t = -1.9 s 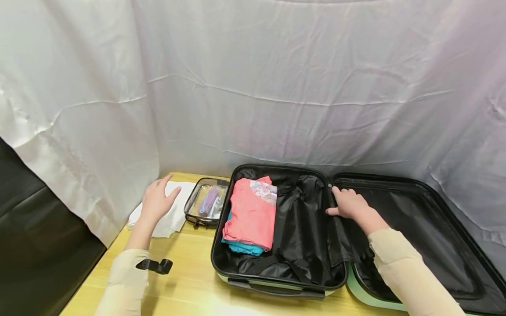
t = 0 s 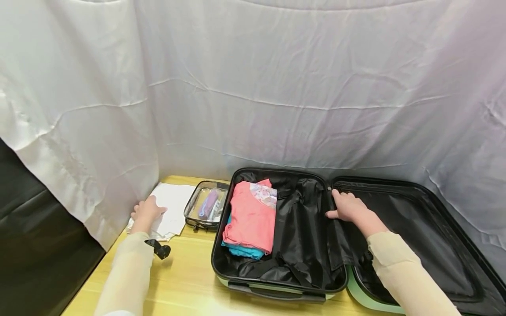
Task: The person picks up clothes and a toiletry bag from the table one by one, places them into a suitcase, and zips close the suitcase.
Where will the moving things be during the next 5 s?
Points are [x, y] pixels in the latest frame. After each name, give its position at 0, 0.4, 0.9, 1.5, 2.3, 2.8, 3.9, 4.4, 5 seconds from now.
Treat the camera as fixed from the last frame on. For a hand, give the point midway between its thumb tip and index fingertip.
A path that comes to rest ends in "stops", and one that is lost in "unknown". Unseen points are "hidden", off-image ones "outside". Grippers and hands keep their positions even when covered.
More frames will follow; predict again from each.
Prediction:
folded white shirt: [166, 211] [166, 211] [166, 211] [166, 212] [167, 212] [166, 210] [165, 193] [174, 174] [216, 165]
left hand: [162, 204] [161, 201] [162, 201] [166, 206] [167, 204] [163, 197] [166, 181] [174, 164] [208, 154]

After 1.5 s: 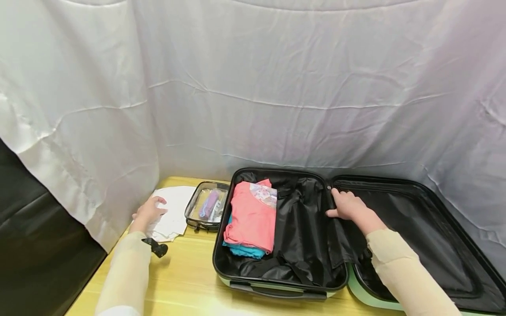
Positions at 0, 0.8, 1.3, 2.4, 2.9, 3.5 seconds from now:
folded white shirt: [168, 212] [168, 213] [167, 211] [167, 194] [176, 175] [216, 165]
left hand: [167, 207] [168, 205] [164, 198] [166, 182] [174, 165] [208, 154]

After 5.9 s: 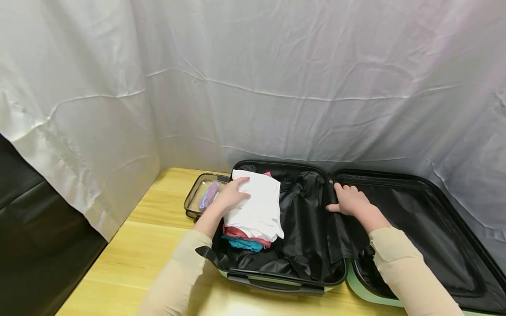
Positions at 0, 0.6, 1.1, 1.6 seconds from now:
left hand: [252, 186] [254, 185] [271, 199] unknown

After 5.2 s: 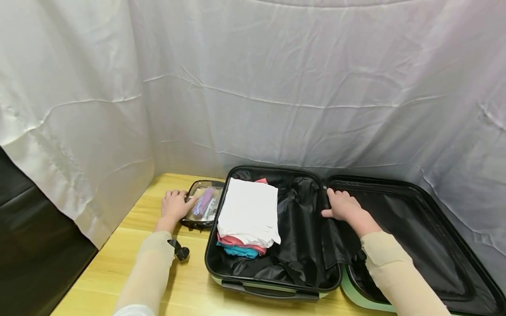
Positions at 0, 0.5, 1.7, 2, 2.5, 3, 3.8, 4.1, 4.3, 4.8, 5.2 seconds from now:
clear toiletry bag with black trim: [202, 204] [203, 203] [202, 199] [203, 200] [202, 201] [199, 200] [188, 189] [186, 183] [188, 177] [195, 172] [207, 175]
left hand: [194, 194] [194, 195] [198, 181] [201, 186] [200, 188] [196, 188] [182, 179] [181, 172] [180, 166] [188, 159] [200, 160]

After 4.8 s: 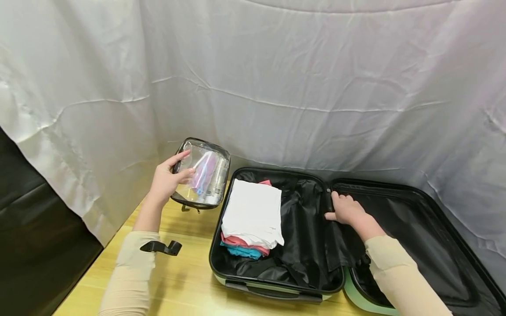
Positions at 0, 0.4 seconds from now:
clear toiletry bag with black trim: [201, 173] [212, 175]
left hand: [193, 160] [206, 161]

